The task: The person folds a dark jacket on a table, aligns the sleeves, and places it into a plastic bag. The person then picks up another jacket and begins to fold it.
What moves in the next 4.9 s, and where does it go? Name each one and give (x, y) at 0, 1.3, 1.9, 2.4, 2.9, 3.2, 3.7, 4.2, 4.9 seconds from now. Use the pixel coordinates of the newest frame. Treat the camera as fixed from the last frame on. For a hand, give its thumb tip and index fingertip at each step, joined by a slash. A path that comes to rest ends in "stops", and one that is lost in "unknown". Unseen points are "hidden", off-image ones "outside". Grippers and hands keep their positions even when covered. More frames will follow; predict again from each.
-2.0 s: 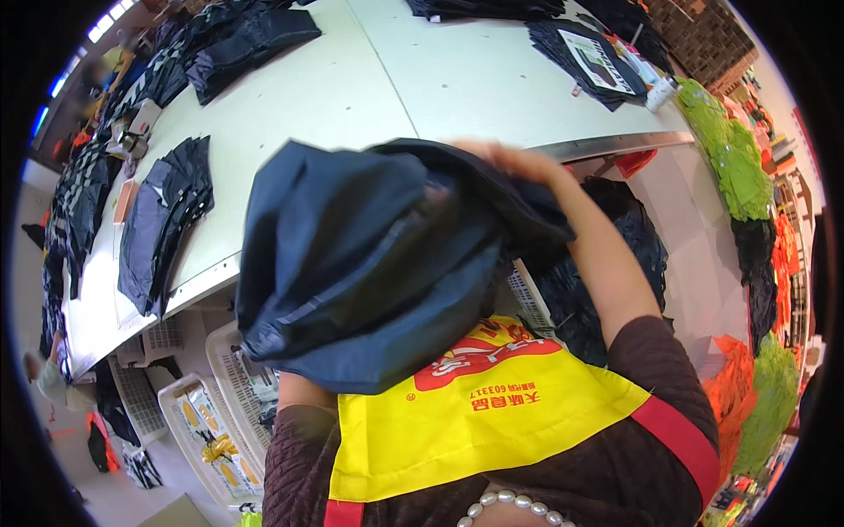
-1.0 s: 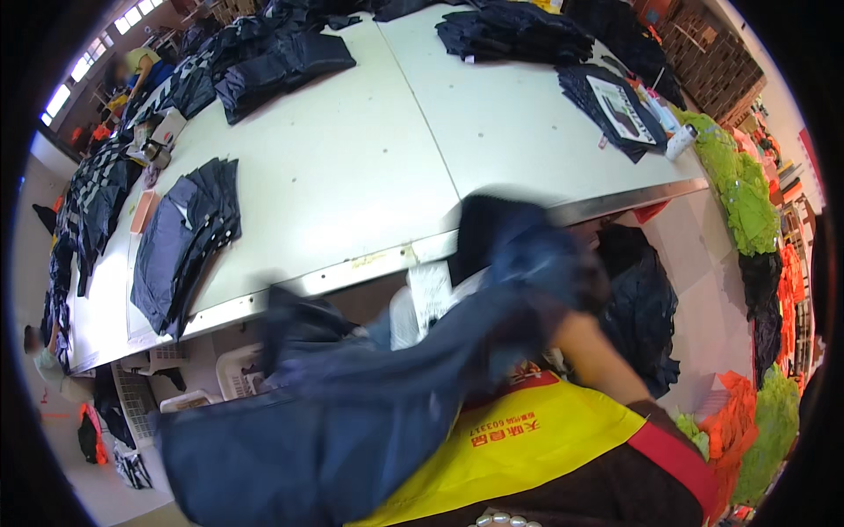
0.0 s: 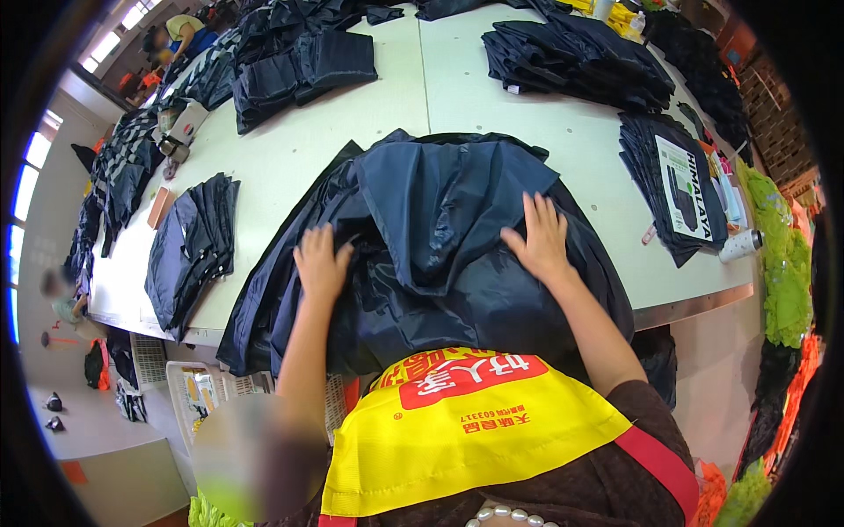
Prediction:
dark navy jacket: (435, 270) (434, 254) (432, 250) (428, 254) (443, 263) (451, 271) (454, 261) (470, 257) (478, 248)
left hand: (344, 246)/(327, 226) (386, 259)/(381, 258) (351, 243)/(343, 238) (361, 233)/(364, 235) (363, 225)/(364, 225) (383, 210)/(365, 198) (452, 276)/(454, 257) (453, 333)/(444, 327) (399, 209)/(383, 187)
right hand: (507, 232)/(529, 196) (501, 297)/(503, 287) (440, 277)/(438, 271) (468, 273)/(463, 269) (530, 277)/(548, 272) (513, 244)/(528, 243) (523, 222)/(537, 228) (515, 226)/(533, 225) (568, 188)/(566, 177)

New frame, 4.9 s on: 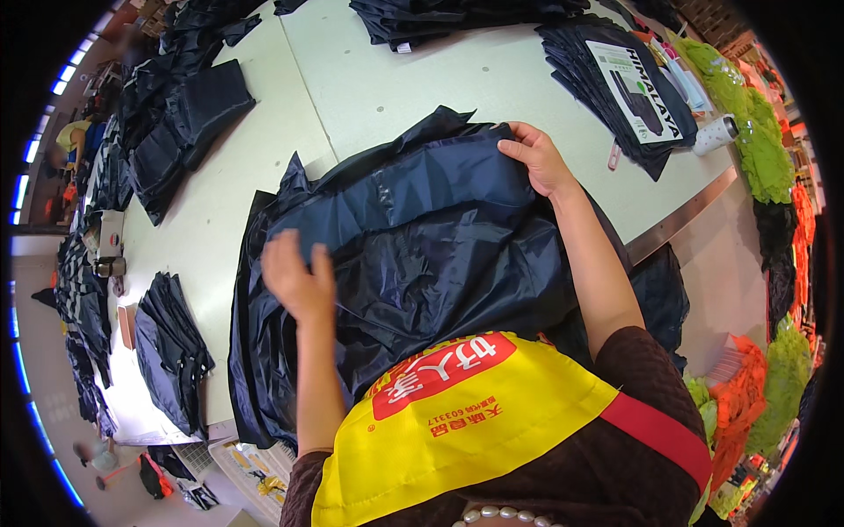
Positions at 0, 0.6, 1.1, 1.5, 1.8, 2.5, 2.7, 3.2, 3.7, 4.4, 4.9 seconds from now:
dark navy jacket: (422, 257) (384, 279) (383, 280) (402, 272) (389, 284) (402, 272) (399, 278) (402, 289) (367, 271) (360, 266) (402, 259)
left hand: (322, 250)/(295, 238) (259, 225)/(263, 217) (255, 267)/(274, 247) (302, 267)/(296, 267) (321, 266)/(308, 259) (434, 304)/(415, 253) (422, 331)/(418, 273) (389, 252)/(387, 243) (410, 267)/(405, 260) (411, 245)/(402, 229) (405, 235)/(396, 223)
right hand: (498, 143)/(491, 129) (523, 138)/(516, 130) (530, 191)/(543, 167) (499, 198)/(514, 173) (442, 238)/(423, 211) (412, 248)/(403, 213) (444, 277)/(411, 247) (416, 270)/(401, 233) (426, 270)/(412, 252) (421, 244)/(423, 237) (411, 216)/(416, 211)

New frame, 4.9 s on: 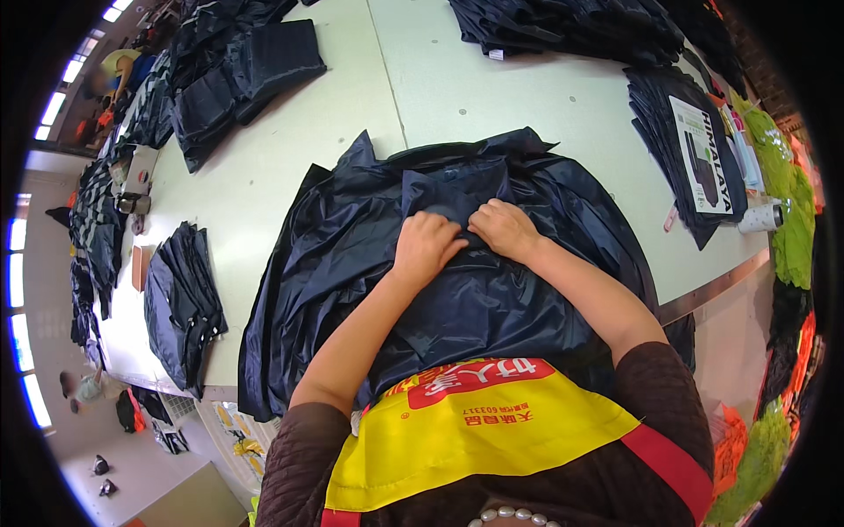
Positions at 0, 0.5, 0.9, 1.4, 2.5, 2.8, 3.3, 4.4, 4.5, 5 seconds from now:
dark navy jacket: (455, 270) (450, 267) (449, 266) (439, 255) (436, 239) (431, 238) (432, 244) (446, 240) (446, 239) (465, 239)
left hand: (465, 248)/(459, 234) (456, 222)/(450, 209) (449, 205)/(446, 190) (415, 158)/(412, 136) (389, 137)/(383, 137) (393, 140)/(390, 138) (390, 134)/(387, 138) (402, 142)/(397, 140) (405, 142)/(400, 139) (493, 145)/(489, 128)
right hand: (474, 229)/(480, 225) (467, 221)/(471, 212) (462, 204)/(466, 198) (442, 176)/(434, 161) (441, 131)/(445, 132) (430, 133)/(440, 127) (420, 153)/(407, 137) (454, 125)/(463, 121) (470, 123)/(479, 119) (495, 121)/(498, 116)

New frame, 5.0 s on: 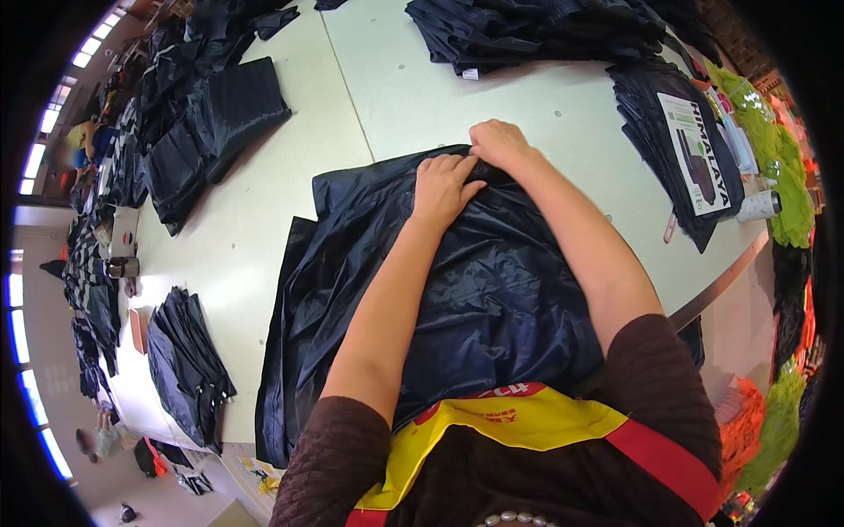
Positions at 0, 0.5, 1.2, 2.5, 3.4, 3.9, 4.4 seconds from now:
dark navy jacket: (462, 283) (462, 284) (475, 280) (490, 264) (443, 288) (424, 297) (396, 307)
left hand: (481, 181)/(474, 163) (473, 173)/(461, 169) (478, 166)/(463, 163) (521, 154)/(506, 152) (389, 169)/(387, 174) (318, 240)/(307, 239) (327, 247)/(316, 243)
right hand: (479, 150)/(482, 144) (483, 151)/(486, 147) (478, 141)/(483, 137) (523, 142)/(514, 143) (526, 134)/(525, 134) (656, 196)/(673, 192) (670, 221)/(682, 204)

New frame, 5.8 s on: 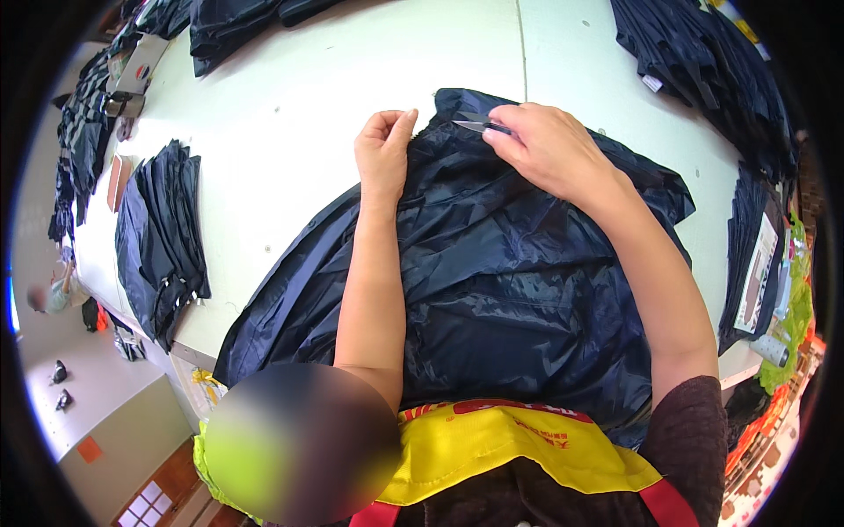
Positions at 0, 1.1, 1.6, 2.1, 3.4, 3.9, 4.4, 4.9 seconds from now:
dark navy jacket: (475, 270) (566, 294) (623, 318) (626, 341) (625, 348) stops
small thread snips: (480, 124) (700, 271) (722, 294) (755, 285) (723, 293) (713, 312) (710, 295) (710, 297)
left hand: (413, 113)/(413, 118) (671, 174)/(668, 134) (713, 200)/(699, 196) (720, 225)/(703, 221) (700, 247)/(690, 238) (698, 248)/(689, 240) (694, 255)/(689, 247) (694, 259)/(685, 250)
right hand: (493, 134)/(506, 133) (682, 265)/(680, 279) (699, 287)/(686, 283) (718, 263)/(712, 255) (710, 285)/(685, 305) (705, 311)/(682, 329) (699, 291)/(676, 312) (700, 287)/(676, 305)

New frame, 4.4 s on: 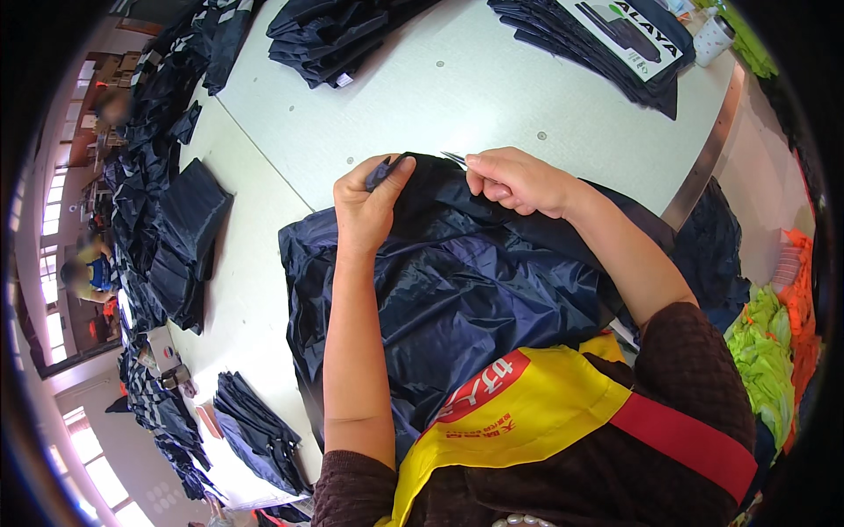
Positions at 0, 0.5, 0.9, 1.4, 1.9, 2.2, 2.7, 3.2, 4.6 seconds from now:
dark navy jacket: (455, 283) (454, 282) (457, 285) (419, 285) (468, 426) (279, 460) (314, 302) (324, 307) (358, 365)
small thread snips: (456, 159) (452, 165) (504, 117) hidden hidden hidden (438, 320) (510, 267) (302, 386)
left hand: (409, 164)/(408, 163) (413, 166)/(411, 166) (414, 170)/(407, 165) (349, 373)/(312, 370) (362, 478)/(350, 460) (179, 491)/(172, 485) (308, 414)/(296, 411) (311, 392)/(294, 384) (309, 387)/(303, 381)
right hand: (468, 160)/(481, 195) (456, 162)/(469, 194) (509, 142)/(510, 153) (553, 253)/(562, 199) (716, 305)/(697, 214) unknown

